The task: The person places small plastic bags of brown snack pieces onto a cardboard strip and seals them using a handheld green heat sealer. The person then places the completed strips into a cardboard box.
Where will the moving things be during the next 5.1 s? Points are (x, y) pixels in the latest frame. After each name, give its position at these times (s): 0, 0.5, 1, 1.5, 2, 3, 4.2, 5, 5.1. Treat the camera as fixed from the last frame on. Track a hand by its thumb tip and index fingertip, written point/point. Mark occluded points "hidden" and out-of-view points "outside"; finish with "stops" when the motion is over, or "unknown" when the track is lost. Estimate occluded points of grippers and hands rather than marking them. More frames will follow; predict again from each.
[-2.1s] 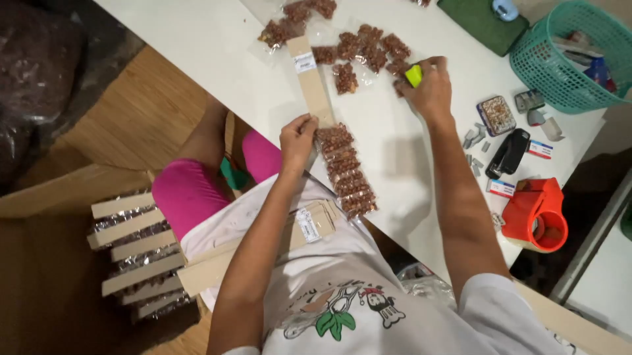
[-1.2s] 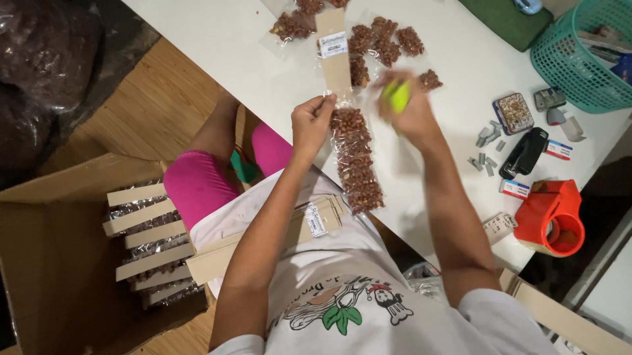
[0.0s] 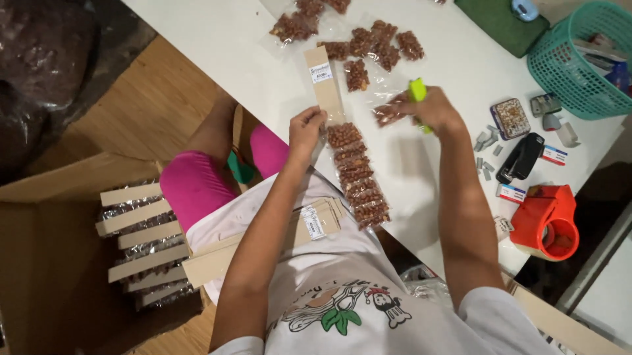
green handheld sealer: (420, 99) (379, 110) (375, 71) (341, 76) (360, 73) (367, 59) (358, 177) (372, 144) (375, 122)
labelled cardboard strip: (343, 133) (348, 130) (362, 129) (335, 150) (347, 140) (359, 146) (285, 123) (132, 230) (132, 230)
small bag of brown snacks: (343, 135) (352, 140) (362, 139) (334, 149) (348, 152) (357, 155) (285, 132) hidden hidden
small bag of brown snacks: (390, 111) (348, 125) (360, 123) (325, 133) (344, 138) (355, 141) (270, 125) hidden hidden
small bag of brown snacks: (355, 75) (355, 75) (354, 69) (352, 64) (341, 124) (353, 124) (258, 115) hidden hidden
left hand: (323, 113)/(325, 110) (336, 101)/(341, 103) (349, 105)/(360, 106) (304, 117)/(307, 119) (315, 116)/(323, 102) (342, 106)/(347, 98) (228, 110)/(231, 104) (250, 251)/(237, 230) (252, 255)/(243, 234)
right hand: (390, 108)/(398, 100) (354, 119)/(361, 112) (383, 29)/(379, 62) (347, 84)/(346, 66) (339, 95)/(339, 81) (360, 26)/(361, 56) (351, 186)/(339, 169) (360, 152)/(364, 135) (363, 130)/(377, 117)

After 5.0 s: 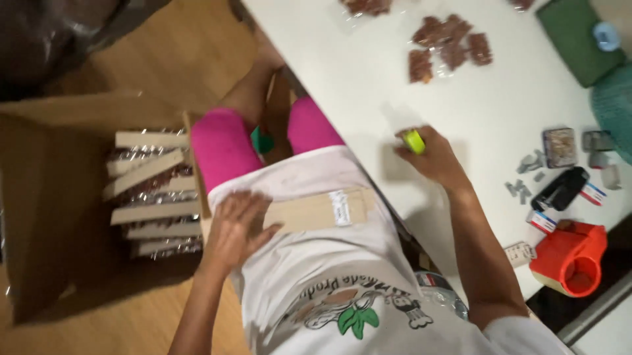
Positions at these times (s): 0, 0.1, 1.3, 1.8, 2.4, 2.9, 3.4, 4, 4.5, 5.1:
green handheld sealer: (415, 141) (421, 118) (410, 128) (432, 113) (443, 86) (390, 44) (361, 79) (409, 63) (429, 52) (433, 38)
labelled cardboard strip: (291, 214) (291, 213) (345, 61) (382, 42) (420, 43) (340, 23) (273, 17) (350, 16) (392, 20) (376, 24)
small bag of brown snacks: (420, 65) (420, 65) (370, 165) (389, 145) (400, 136) (353, 112) (318, 98) (372, 119) (387, 120) (393, 131)
small bag of brown snacks: hidden hidden hidden hidden (381, 6) (371, 67) (362, 49) (370, 107) (385, 111) (389, 123)
left hand: (274, 221)/(265, 198) (272, 226)/(268, 203) (337, 83)/(329, 73) (386, 107)/(365, 91) (392, 117)/(390, 125) (345, 102)/(345, 99) (298, 80)/(300, 72) (346, 87)/(359, 81) (374, 93)/(379, 97) (378, 101)/(364, 87)
right hand: (401, 146)/(408, 130) (407, 124)/(425, 114) (382, 140)/(385, 131) (396, 118)/(408, 108) (468, 46)/(429, 69) (364, 37)/(376, 45) (361, 80)/(366, 57) (384, 71)/(381, 66) (452, 9)/(423, 32) (411, 27)/(417, 33)

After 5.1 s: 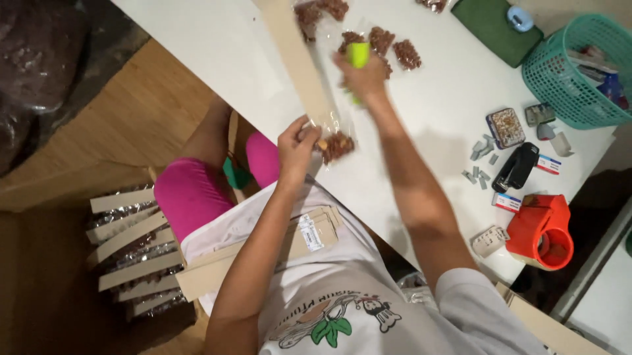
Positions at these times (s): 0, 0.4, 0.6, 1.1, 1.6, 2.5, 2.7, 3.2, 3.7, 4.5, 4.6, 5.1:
green handheld sealer: (358, 59) (427, 54) (399, 114) (391, 111) (358, 105) (386, 68) (405, 61) (359, 98) (368, 84) (348, 26) (350, 31) (352, 106)
labelled cardboard strip: (298, 61) (292, 69) (285, 73) (308, 68) (313, 69) (314, 76) (301, 77) (310, 78) (314, 79) (296, 89) (296, 88) (304, 85)
small bag of brown snacks: (338, 154) (334, 159) (331, 160) (333, 163) (337, 168) (342, 174) (338, 172) (340, 172) (339, 173) (343, 176) stops
small bag of brown snacks: (336, 145) (331, 150) (327, 149) (330, 151) (336, 158) (340, 163) (335, 160) (337, 163) stops
small bag of brown snacks: (407, 54) (400, 60) (388, 100) (357, 157) (333, 145) (338, 149) (332, 146) (333, 148) (334, 150) stops
small bag of brown snacks: (378, 67) (378, 67) (378, 67) (378, 67) (378, 67) (378, 67) (378, 67) (330, 137) (332, 136) (326, 137) (326, 136) (331, 143)
small bag of brown snacks: (351, 46) (351, 46) (351, 46) (351, 46) (351, 46) (351, 46) (351, 46) (351, 46) (351, 46) (345, 50) (347, 48) (324, 129)
left hand: (319, 128)/(306, 116) (313, 131)/(307, 120) (305, 128)/(306, 122) (316, 125)/(315, 118) (322, 121)/(327, 124) (323, 127)/(325, 127) (310, 124)/(310, 119) (301, 126)/(311, 115) (316, 118)/(322, 126) (305, 120)/(304, 138) (304, 118)/(307, 122) (295, 106)/(306, 111)
right hand: (334, 54)/(343, 57) (411, 57)/(420, 65) (386, 122)/(404, 101) (364, 133)/(368, 121) (334, 118)/(341, 110) (367, 66)/(370, 68) (397, 73)/(411, 69) (338, 111)/(341, 96) (363, 66)/(353, 73) (337, 28)/(355, 14) (355, 41)/(354, 18) (329, 119)/(335, 112)

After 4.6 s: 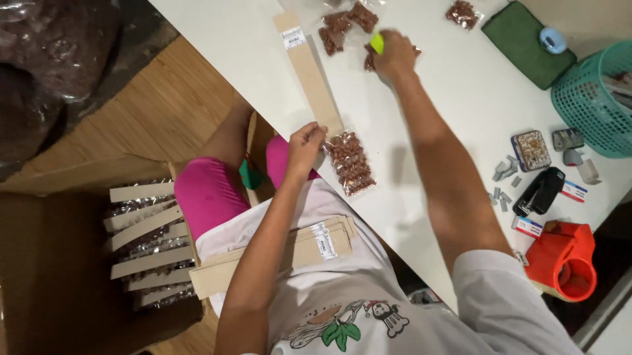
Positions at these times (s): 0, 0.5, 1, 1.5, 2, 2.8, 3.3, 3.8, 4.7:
green handheld sealer: (376, 43) (374, 119) (377, 91) (385, 75) (429, 110) (397, 90) (368, 83) outside (403, 84)
labelled cardboard strip: (319, 97) (328, 95) (350, 92) (349, 98) (340, 105) (362, 105) (347, 108) (337, 122) (326, 141)
small bag of brown snacks: (358, 185) (361, 186) (359, 187) (364, 191) (368, 200) (368, 201) (372, 202) (373, 193) (378, 211)
small bag of brown snacks: (354, 176) (357, 176) (358, 177) (363, 180) (365, 190) (367, 192) (370, 191) (369, 184) (371, 201)
small bag of brown snacks: (352, 163) (354, 166) (357, 166) (361, 169) (362, 178) (366, 180) (366, 179) (365, 174) (364, 191)
small bag of brown snacks: (346, 147) (350, 155) (356, 155) (360, 157) (360, 166) (366, 169) (363, 167) (359, 160) (357, 180)
small bag of brown snacks: (372, 60) (344, 139) (356, 140) (357, 141) (354, 149) (365, 157) (360, 155) (356, 154) (349, 170)
small bag of brown snacks: (416, 71) (416, 71) (416, 71) (416, 71) (407, 113) (379, 155) (353, 135) (331, 89) (340, 142)
left hand: (325, 127)/(326, 131) (317, 115)/(327, 120) (345, 123)/(351, 121) (344, 121)/(349, 127) (335, 127)/(336, 122) (353, 124)/(358, 124) (340, 121)/(344, 128) (329, 124)/(330, 142) (322, 147)/(322, 158)
right hand: (380, 53)/(381, 30) (350, 130)/(356, 123) (385, 54)/(366, 76) (366, 59)/(372, 71) (411, 114)/(417, 104) (412, 54)/(388, 75) (364, 48)/(358, 72) (354, 2)/outside (410, 93)/(398, 69)

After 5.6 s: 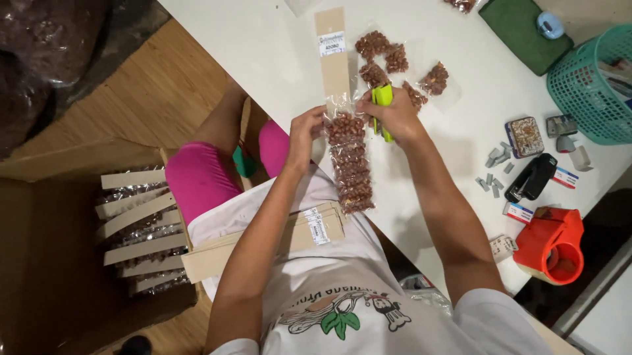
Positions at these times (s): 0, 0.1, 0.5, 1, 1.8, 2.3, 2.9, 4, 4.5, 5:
green handheld sealer: (382, 103) (381, 103) (403, 80) (382, 78) (438, 92) (379, 95) (379, 78) (380, 95) (404, 77) (381, 76)
labelled cardboard strip: (341, 108) (339, 108) (360, 109) (374, 114) (346, 126) (351, 125) (366, 128) (350, 142) (362, 139) (372, 143)
small bag of brown snacks: (357, 205) (358, 204) (356, 204) (360, 208) (363, 217) (366, 217) (366, 217) (372, 228) stops
small bag of brown snacks: (355, 194) (356, 193) (355, 193) (360, 197) (361, 207) (364, 206) (364, 206) (370, 217) stops
small bag of brown snacks: (354, 182) (354, 181) (355, 183) (360, 186) (358, 196) (361, 195) (363, 195) (367, 206) stops
small bag of brown snacks: (352, 171) (352, 169) (355, 171) (360, 174) (356, 184) (359, 183) (362, 184) (364, 194) (365, 193) (368, 197)
small bag of brown snacks: (350, 158) (349, 156) (356, 159) (359, 162) (354, 172) (357, 171) (360, 173) (361, 182) (363, 181) (367, 187)
small bag of brown snacks: (348, 145) (346, 144) (356, 145) (359, 149) (351, 157) (354, 159) (360, 161) (357, 171) (362, 169) (365, 175)
small bag of brown snacks: (346, 127) (343, 126) (356, 129) (355, 133) (346, 139) (349, 145) (356, 147) (352, 157) (358, 156) (360, 162)
small bag of brown snacks: (434, 78) (434, 78) (434, 78) (434, 78) (388, 118) (351, 129) (361, 131) (350, 145) (359, 143) (364, 147)
small bag of brown snacks: (414, 96) (414, 96) (414, 96) (414, 96) (414, 96) (414, 96) (414, 96) (347, 130) (357, 126) (362, 130)
left hand: (321, 117)/(330, 106) (331, 113)/(337, 107) (347, 108)/(351, 120) (351, 113)/(351, 125) (332, 114)/(332, 107) (334, 106)/(340, 117) (347, 115)/(354, 113) (321, 115)/(333, 106) (346, 106)/(350, 100) (353, 110)/(359, 108)
right hand: (357, 105)/(362, 102) (356, 105)/(362, 103) (417, 41)/(391, 62) (390, 41)/(375, 52) (407, 109)/(408, 90) (353, 107)/(359, 87) (388, 38)/(367, 60) (353, 105)/(361, 92) (414, 39)/(391, 55) (387, 36)/(371, 54)

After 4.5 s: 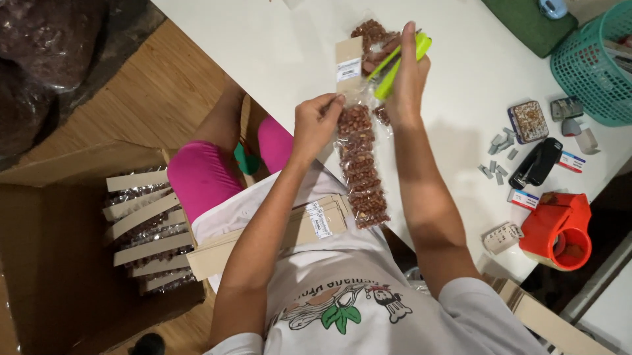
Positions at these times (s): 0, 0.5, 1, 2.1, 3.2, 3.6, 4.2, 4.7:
green handheld sealer: (399, 67) (376, 68) (424, 47) (373, 63) (466, 138) (447, 133) (400, 140) (380, 120)
labelled cardboard strip: (357, 132) (367, 136) (347, 145) (358, 145) (117, 271) (140, 296) stops
labelled cardboard strip: hidden hidden hidden (270, 237) (270, 237) (275, 230) (190, 167) (304, 62)
small bag of brown snacks: (354, 119) (360, 123) (342, 125) (360, 134) hidden hidden hidden hidden
small bag of brown snacks: (396, 49) (396, 49) (401, 53) (359, 120) hidden hidden hidden hidden
small bag of brown snacks: (382, 114) (382, 114) (382, 114) (382, 114) (382, 114) (382, 114) (393, 113) (346, 160)
left hand: (342, 100)/(346, 94) (349, 104)/(356, 101) (323, 105)/(322, 101) (348, 98)/(353, 110) (157, 277)/(145, 254) (248, 257)/(237, 239) (191, 222)/(187, 219) (307, 101)/(305, 89)
right hand: (407, 28)/(385, 46) (380, 26)/(365, 46) (404, 56)/(411, 54) (381, 19)/(365, 52) (467, 106)/(461, 119) (429, 142)/(437, 127) (404, 148)/(406, 132) (354, 131)/(358, 124)

